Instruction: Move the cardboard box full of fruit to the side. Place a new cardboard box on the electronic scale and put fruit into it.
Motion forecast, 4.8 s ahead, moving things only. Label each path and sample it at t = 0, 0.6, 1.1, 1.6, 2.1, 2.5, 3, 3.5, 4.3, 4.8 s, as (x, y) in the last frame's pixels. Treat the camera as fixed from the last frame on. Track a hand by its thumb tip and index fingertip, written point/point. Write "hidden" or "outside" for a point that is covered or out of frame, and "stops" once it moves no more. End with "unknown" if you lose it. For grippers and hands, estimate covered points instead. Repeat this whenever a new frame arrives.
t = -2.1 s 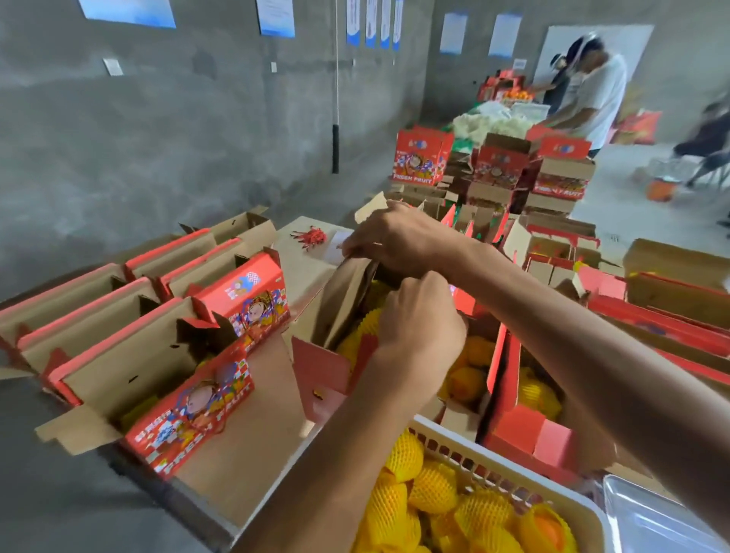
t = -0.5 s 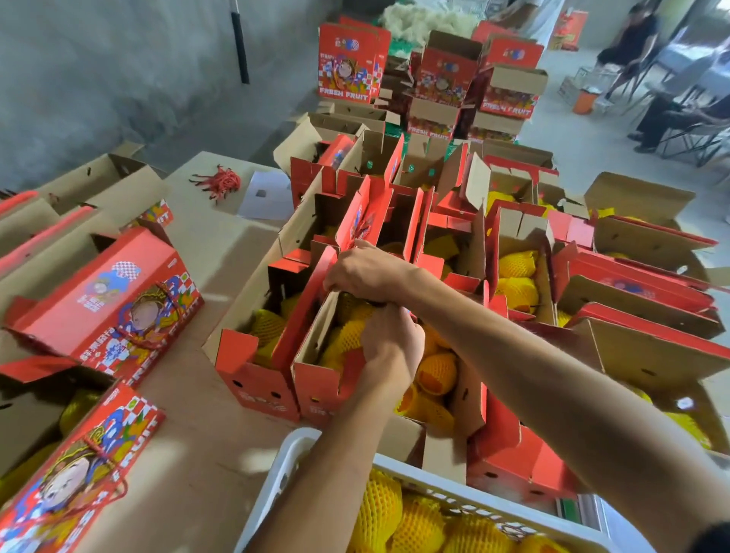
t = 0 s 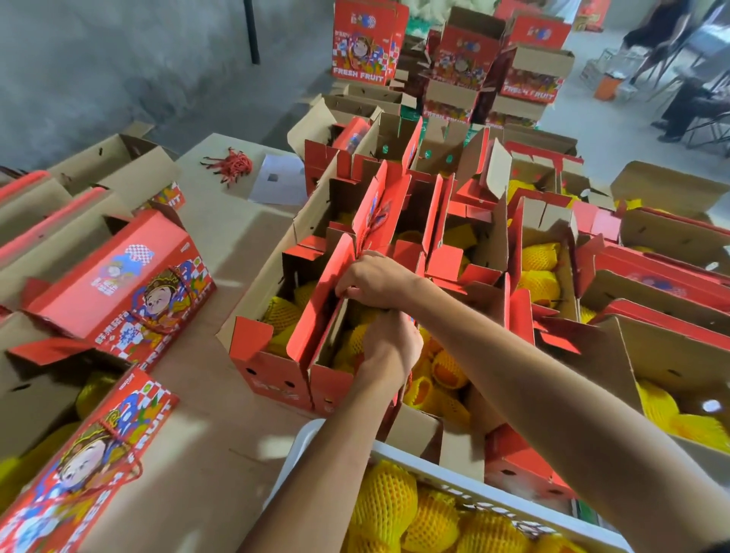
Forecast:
red cardboard fruit box: (287, 325) (274, 322) (292, 325) (251, 294) (361, 348) outside outside outside outside outside
red cardboard fruit box: (356, 351) (426, 339) stops
right hand: (345, 288)/(336, 292) (290, 286)/(320, 285) (298, 299)/(304, 303) (323, 281)/(312, 295) (557, 368)/(542, 395) outside unknown

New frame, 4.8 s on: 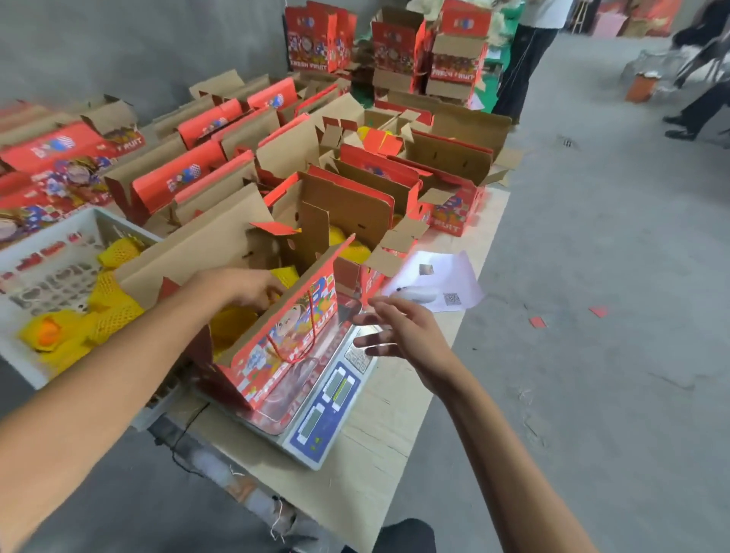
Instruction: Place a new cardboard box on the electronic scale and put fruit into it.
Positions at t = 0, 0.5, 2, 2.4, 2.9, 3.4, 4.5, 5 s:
fruit in yellow foam net: hidden (280, 285) (362, 421) (371, 439) (365, 422) (307, 252) (120, 250) hidden
left hand: (270, 309)/(288, 302) (273, 305)/(282, 282) (343, 413)/(350, 392) (352, 436)/(366, 411) (324, 448)/(335, 439) (276, 384)/(283, 355) (88, 364)/(124, 348) (75, 305)/(79, 303)
right hand: (379, 306)/(367, 307) (373, 266)/(361, 271) (360, 379)/(365, 390) (372, 407)/(380, 408) (379, 404)/(348, 393) (310, 263)/(298, 237) (105, 232)/(128, 244) (112, 261)/(114, 264)

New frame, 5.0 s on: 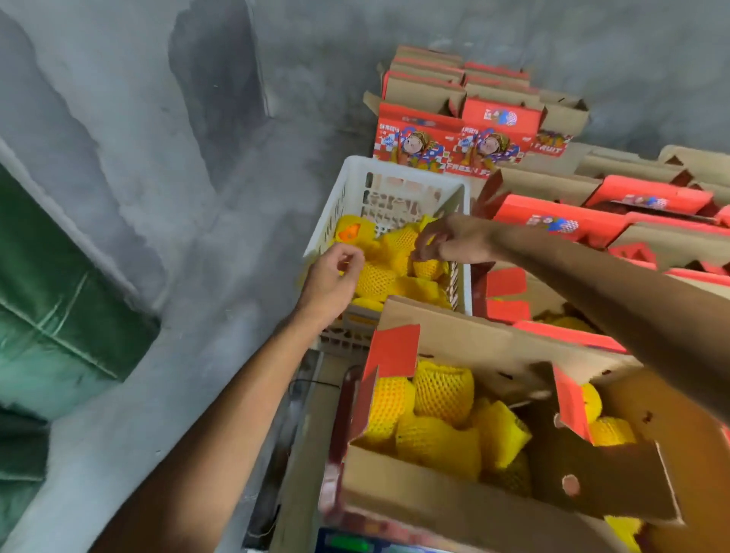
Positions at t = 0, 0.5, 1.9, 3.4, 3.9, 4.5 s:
fruit in yellow foam net: hidden (401, 293) (458, 303) (518, 427) (521, 447) (523, 449)
fruit in yellow foam net: hidden (333, 290) (351, 301) (367, 456) (365, 455) (362, 461)
left hand: (361, 257)/(365, 257) (343, 288)/(345, 260) (332, 268)/(369, 279) (312, 455)/(409, 459) (309, 452)/(405, 454) (304, 453)/(409, 467)
right hand: (413, 258)/(414, 256) (404, 298)/(398, 274) (460, 318)/(447, 287) (502, 462)/(544, 439) (504, 434)/(544, 411) (491, 409)/(522, 424)

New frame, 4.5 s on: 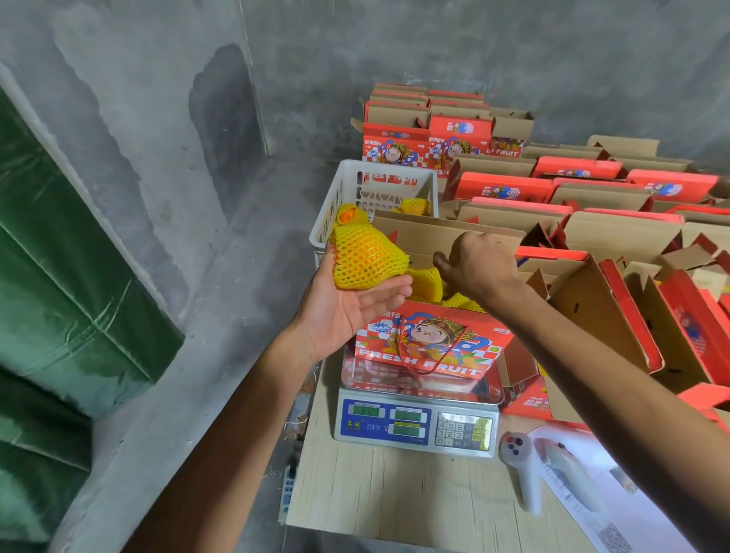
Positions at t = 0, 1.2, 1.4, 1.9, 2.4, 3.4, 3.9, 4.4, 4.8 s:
fruit in yellow foam net: (365, 253) (341, 173) (348, 187) hidden hidden hidden hidden hidden hidden
fruit in yellow foam net: hidden hidden hidden hidden hidden (408, 242) (408, 242) (405, 238) (393, 189)
left hand: (336, 242)/(390, 263) (314, 157)/(337, 192) (320, 180)/(336, 207) (346, 204)/(349, 210) (355, 218)/(353, 213) (350, 222)/(353, 215) (352, 223)/(354, 218) (352, 218)/(356, 214) (384, 202)/(374, 182)
right hand: (438, 250)/(459, 264) (337, 182)/(348, 157) (346, 190)/(362, 174) (353, 223)/(359, 223) (353, 225)/(350, 203) (383, 227)/(393, 228) unknown

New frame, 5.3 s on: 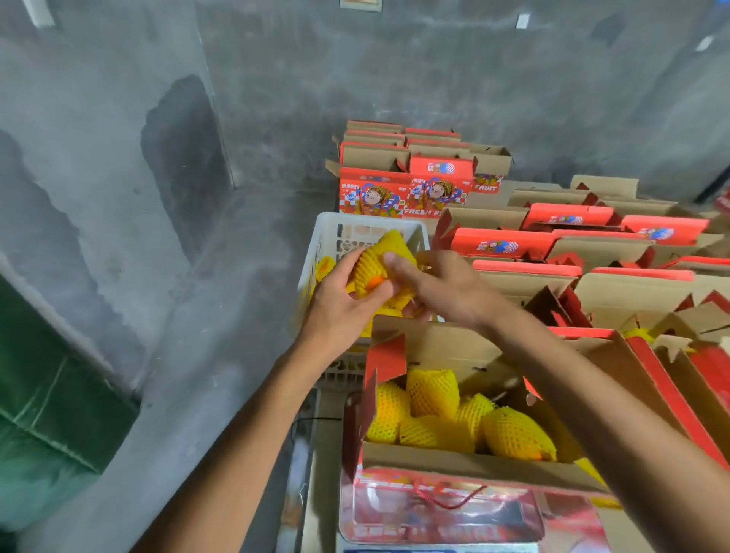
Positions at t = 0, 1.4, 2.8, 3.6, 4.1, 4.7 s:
fruit in yellow foam net: (517, 434) (480, 421) (439, 387) (433, 381) (430, 376) (402, 328)
fruit in yellow foam net: (384, 271) (570, 399) (515, 407) (522, 435) stops
left hand: (393, 280)/(375, 249) (549, 456)/(527, 431) (479, 439)/(461, 361) (468, 435)/(451, 358) (468, 435)/(449, 359) (439, 376)/(421, 308)
right hand: (386, 252)/(399, 288) (552, 412)/(574, 364) (500, 431)/(521, 379) (517, 426)/(526, 394) (483, 388)/(481, 385) (443, 317)/(439, 336)

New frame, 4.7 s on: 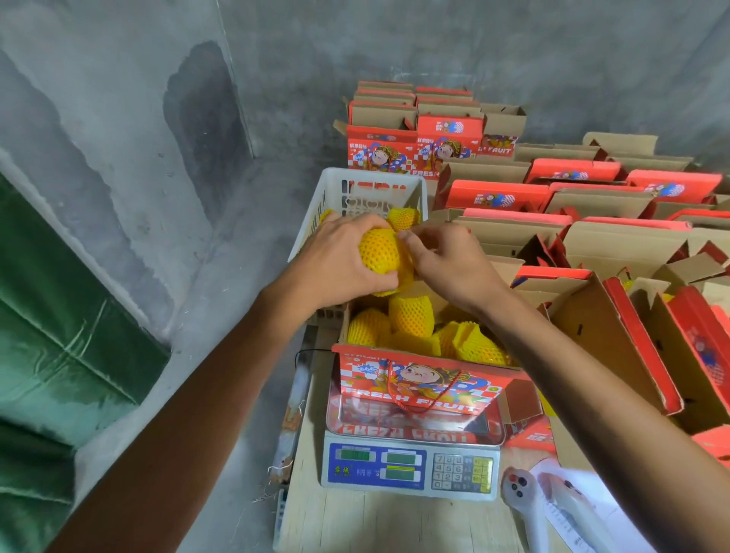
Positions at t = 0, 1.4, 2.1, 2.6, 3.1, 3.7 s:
red cardboard fruit box: (424, 348) (424, 348) (424, 342) (424, 343) (422, 339) (332, 329)
fruit in yellow foam net: (382, 255) (344, 252) hidden hidden hidden hidden
left hand: (397, 277)/(388, 225) (361, 247)/(350, 246) (346, 294)/(355, 306) (347, 294)/(355, 310) (350, 291)/(361, 304) (235, 294)/(250, 309)
right hand: (403, 228)/(402, 249) (390, 230)/(401, 248) (512, 293)/(515, 314) (528, 328)/(512, 334) (518, 321)/(509, 340) (427, 291)/(415, 322)

